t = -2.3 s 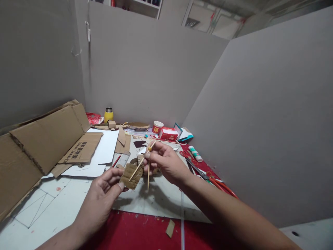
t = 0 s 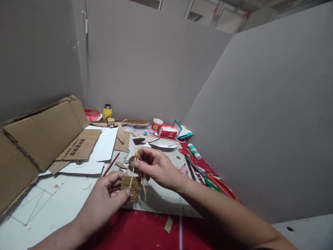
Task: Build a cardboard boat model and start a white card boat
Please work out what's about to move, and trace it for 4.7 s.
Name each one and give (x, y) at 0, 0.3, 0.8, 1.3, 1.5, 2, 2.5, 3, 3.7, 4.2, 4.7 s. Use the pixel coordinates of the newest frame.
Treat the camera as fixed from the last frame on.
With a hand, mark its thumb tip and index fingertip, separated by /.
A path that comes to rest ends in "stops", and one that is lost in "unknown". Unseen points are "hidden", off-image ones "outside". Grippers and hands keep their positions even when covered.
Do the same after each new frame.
tied wooden sticks: (136, 161) (136, 160) (136, 161) (137, 160) (138, 159) (137, 160) (136, 161) (144, 158) (150, 155) (153, 158) (138, 188)
small cardboard square: (130, 188) (129, 189) (129, 189) (129, 188) (129, 186) (127, 182) (126, 181) (130, 178) (135, 172) (145, 179) (139, 216)
small cardboard square: hidden hidden hidden hidden hidden hidden hidden hidden (118, 184) (115, 182) (113, 177)
left hand: (134, 189)/(136, 182) (133, 189)/(134, 185) (132, 189)/(136, 183) (130, 189)/(134, 181) (130, 188)/(134, 176) (128, 185)/(134, 176) (128, 183)/(129, 167) (130, 182)/(127, 168) (119, 167)/(115, 158) (115, 177)/(110, 174) (119, 182)/(116, 176)
right hand: (130, 162)/(138, 165) (131, 163)/(138, 165) (131, 163)/(138, 165) (131, 163)/(139, 165) (132, 162)/(139, 163) (132, 162)/(137, 162) (132, 179)/(131, 174) (132, 175)/(134, 169) (139, 165)/(141, 163) (147, 168)/(147, 171) (137, 200)/(144, 205)

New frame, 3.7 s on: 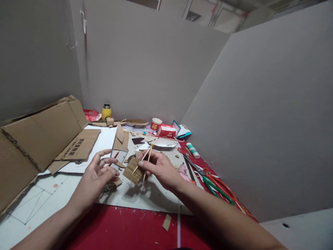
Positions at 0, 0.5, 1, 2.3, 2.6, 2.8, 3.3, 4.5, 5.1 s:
tied wooden sticks: (149, 153) (152, 157) (139, 188) (138, 193) stops
small cardboard square: (134, 171) (144, 178) (139, 215) (134, 209) stops
small cardboard square: (117, 182) (114, 181) (113, 178) (121, 166) (124, 170) (126, 183) stops
pink hot glue gun: (185, 174) (185, 174) (185, 174) (237, 176) (216, 167) (218, 166) (195, 183) (186, 209) (201, 200)
yellow rubber bands: (176, 168) (176, 168) (176, 168) (215, 159) (199, 155) (196, 154) (166, 171) (180, 143) (178, 153)
left hand: (118, 166)/(114, 157) (114, 176)/(110, 174) (118, 180)/(115, 175) (122, 168)/(118, 163) (124, 173)/(118, 172) (122, 174)/(117, 170) (163, 183)/(166, 166) (205, 138)/(194, 147) (199, 133)/(196, 141)
right hand: (138, 163)/(139, 161) (145, 167)/(145, 170) (135, 198)/(143, 203) (220, 181)/(213, 176) (206, 171)/(202, 170) (206, 175)/(201, 172) (184, 200)/(179, 197) (189, 224)/(168, 211) (194, 215)/(172, 193)

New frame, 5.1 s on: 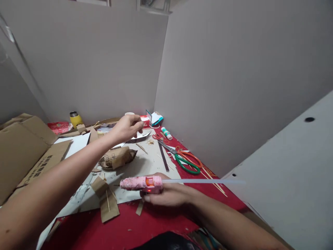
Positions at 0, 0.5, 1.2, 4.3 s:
small cardboard square: (99, 186) (99, 186) (99, 186) (106, 190)
pink hot glue gun: (144, 184) (139, 182) (119, 182) (121, 187)
left hand: (144, 124)/(142, 132) (86, 171)/(83, 179) (85, 191)/(88, 183) (104, 192)/(100, 190)
right hand: (145, 198)/(121, 186) (144, 193)/(140, 195) (128, 194)/(133, 199) (129, 207)/(126, 200)

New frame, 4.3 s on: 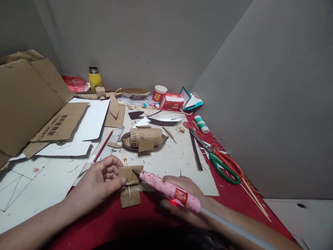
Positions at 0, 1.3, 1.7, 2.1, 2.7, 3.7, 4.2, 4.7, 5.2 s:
tied wooden sticks: (129, 187) (129, 187) (129, 187) (129, 187) (120, 174) (124, 179) (119, 187) stops
small cardboard square: (130, 197) (130, 197) (130, 197) (130, 197) (129, 195) (118, 203) (120, 206) (119, 200) hidden
small cardboard square: (130, 175) (129, 172) (116, 155) (114, 155) (103, 160) (110, 187) (115, 191) (109, 187) (111, 177)
pink hot glue gun: (171, 192) (169, 202) (195, 162) (183, 162) (187, 182) stops
left hand: (128, 179)/(123, 173) (126, 175)/(118, 169) (114, 160)/(107, 155) (110, 164)/(106, 157) (101, 168)/(99, 161) (105, 191)/(100, 190) (114, 198)/(108, 193) (106, 188)/(99, 189) (110, 196)/(110, 203)
right hand: (160, 204)/(150, 190) (159, 210)/(156, 202) (192, 170)/(192, 167) (187, 166)/(186, 159) (131, 174)/(132, 175) (128, 169)/(137, 171) (122, 170)/(132, 174) (127, 164)/(137, 169) (122, 167)/(131, 170)

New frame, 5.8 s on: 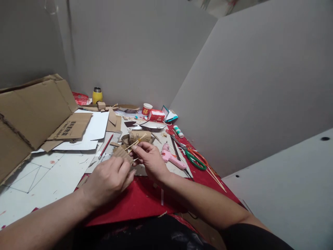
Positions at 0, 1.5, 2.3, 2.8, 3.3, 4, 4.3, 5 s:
tied wooden sticks: (135, 144) (136, 147) (137, 152) (135, 156) (131, 158) (134, 157) (139, 154) (142, 154)
small cardboard square: hidden (124, 173) (120, 179) (118, 182) (123, 188) hidden hidden (139, 178)
small cardboard square: (122, 153) (129, 163) (130, 174) (130, 181) (140, 172) (142, 180) (149, 168) (154, 165)
left hand: (129, 169)/(124, 173) (127, 149)/(133, 155) (130, 157)/(137, 159) (133, 164)/(132, 169) (133, 165)/(129, 170) (129, 165)/(130, 169) (132, 160)/(133, 163) (144, 149)/(143, 152)
right hand: (132, 146)/(134, 151) (133, 148)/(141, 155) (135, 157)/(139, 163) (132, 165)/(138, 169) (135, 161)/(139, 164) (134, 162)/(137, 167) (141, 156)/(141, 159) (144, 155)/(142, 156)

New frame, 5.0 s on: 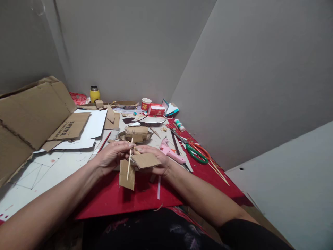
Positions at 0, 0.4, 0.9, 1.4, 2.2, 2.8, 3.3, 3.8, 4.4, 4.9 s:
tied wooden sticks: (131, 151) (122, 143) (121, 141) (122, 144) (118, 144) (117, 135) (133, 129) (142, 119) (137, 122) (138, 123)
small cardboard square: (127, 174) (121, 169) (120, 169) (119, 171) (115, 169) (116, 162) (130, 157) (141, 138) (138, 141) (135, 144)
small cardboard square: (146, 160) (138, 157) (137, 160) (137, 164) (132, 164) (130, 150) hidden hidden hidden hidden
left hand: (136, 145)/(135, 148) (124, 137)/(122, 139) (124, 137)/(123, 139) (125, 139)/(125, 141) (123, 139)/(121, 143) (121, 136)/(117, 139) (138, 132)/(135, 133) (146, 117)/(145, 116) (136, 125)/(137, 123) (134, 127)/(136, 127)
right hand: (136, 151)/(134, 152) (143, 136)/(137, 148) (139, 148)/(140, 152) (139, 152)/(140, 154) (133, 153)/(136, 157) (139, 145)/(138, 145) (136, 137)/(134, 140) (141, 120)/(142, 124) (137, 125)/(134, 127) (143, 124)/(137, 124)

